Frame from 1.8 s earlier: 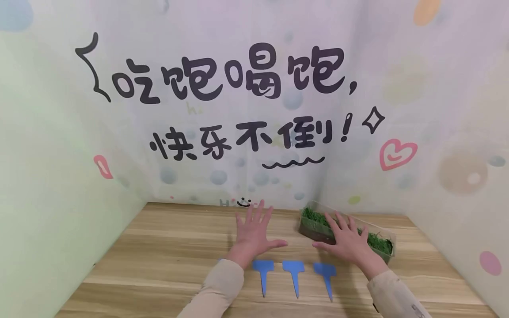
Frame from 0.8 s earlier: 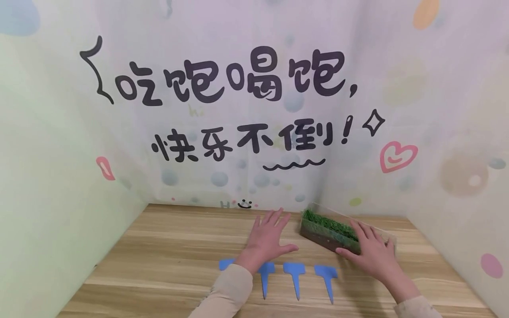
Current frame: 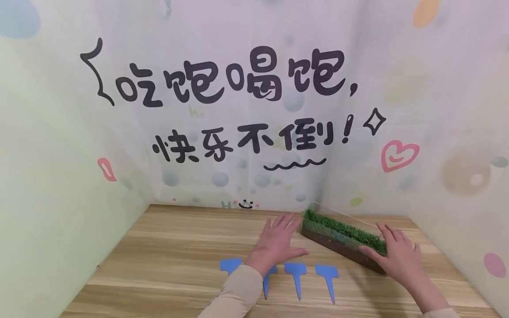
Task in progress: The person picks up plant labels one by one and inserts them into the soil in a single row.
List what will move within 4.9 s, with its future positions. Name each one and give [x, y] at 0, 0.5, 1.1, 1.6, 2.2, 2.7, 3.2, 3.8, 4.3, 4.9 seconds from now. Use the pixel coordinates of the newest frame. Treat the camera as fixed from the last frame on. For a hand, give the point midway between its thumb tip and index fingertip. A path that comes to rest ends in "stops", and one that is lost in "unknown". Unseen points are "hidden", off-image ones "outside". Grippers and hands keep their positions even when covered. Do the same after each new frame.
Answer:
clear planter box with soil and grass: [348, 238] [348, 238] [348, 238] [350, 238] [326, 241] [297, 239] stops
right hand: [368, 234] [377, 239] [380, 240] [385, 238] [362, 240] [334, 234] [333, 230] stops

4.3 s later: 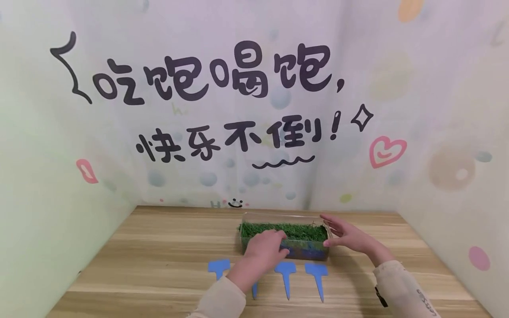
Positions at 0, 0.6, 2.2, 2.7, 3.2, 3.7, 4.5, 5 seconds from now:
blue T-shaped plant label: [317, 274] [317, 274] [317, 274] [317, 274] [324, 278] [331, 283] [325, 261] [319, 244]
left hand: [287, 246] [302, 260] [321, 285] [321, 288] unknown

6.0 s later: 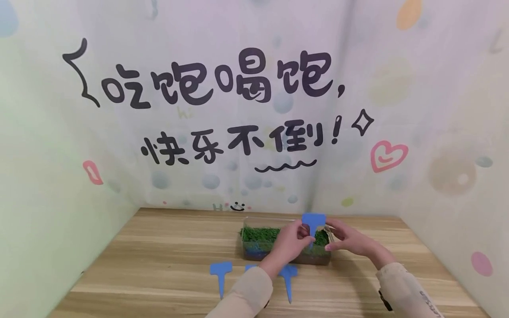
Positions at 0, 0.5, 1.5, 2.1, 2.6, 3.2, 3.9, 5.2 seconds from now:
blue T-shaped plant label: [313, 223] [308, 220] [311, 216] [316, 212] [320, 220] [321, 229] stops
left hand: [311, 236] [306, 224] [311, 219] [311, 219] [314, 219] [314, 228] [314, 230] [307, 224]

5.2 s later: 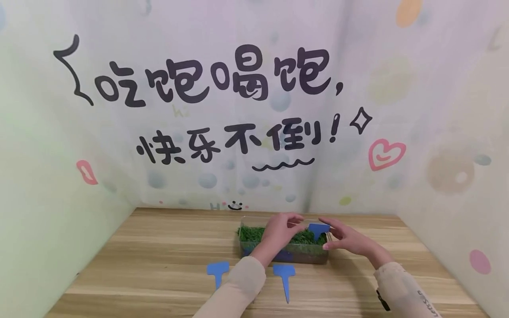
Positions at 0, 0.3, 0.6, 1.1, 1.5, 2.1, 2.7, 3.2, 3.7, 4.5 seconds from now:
left hand: [304, 223] [303, 225] [304, 229] [305, 238] [304, 247] [297, 259] [294, 265] [293, 268] [290, 269] [284, 279]

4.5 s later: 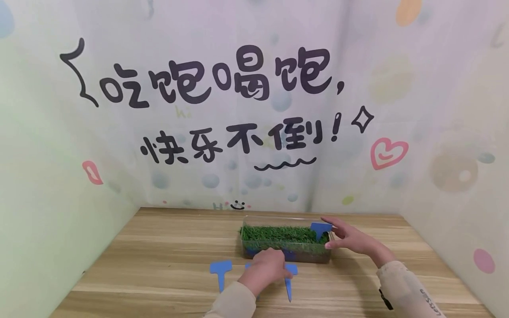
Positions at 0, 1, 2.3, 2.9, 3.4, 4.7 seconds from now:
blue T-shaped plant label: [289, 272] [299, 274] [299, 257] [298, 246] [296, 243] [292, 235]
left hand: [286, 278] [287, 275] [294, 268] [292, 257] [293, 252] [289, 245]

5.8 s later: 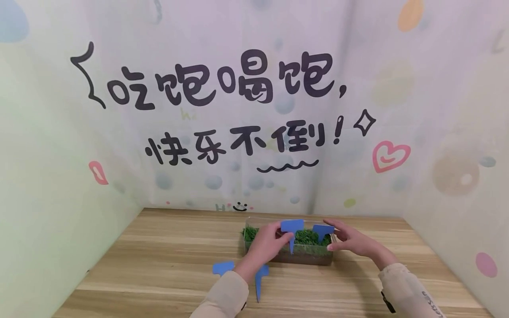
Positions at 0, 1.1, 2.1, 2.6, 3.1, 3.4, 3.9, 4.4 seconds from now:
blue T-shaped plant label: [292, 229] [293, 219] [293, 216] [295, 214] stops
left hand: [291, 236] [293, 223] [293, 219] [294, 218] [293, 217] stops

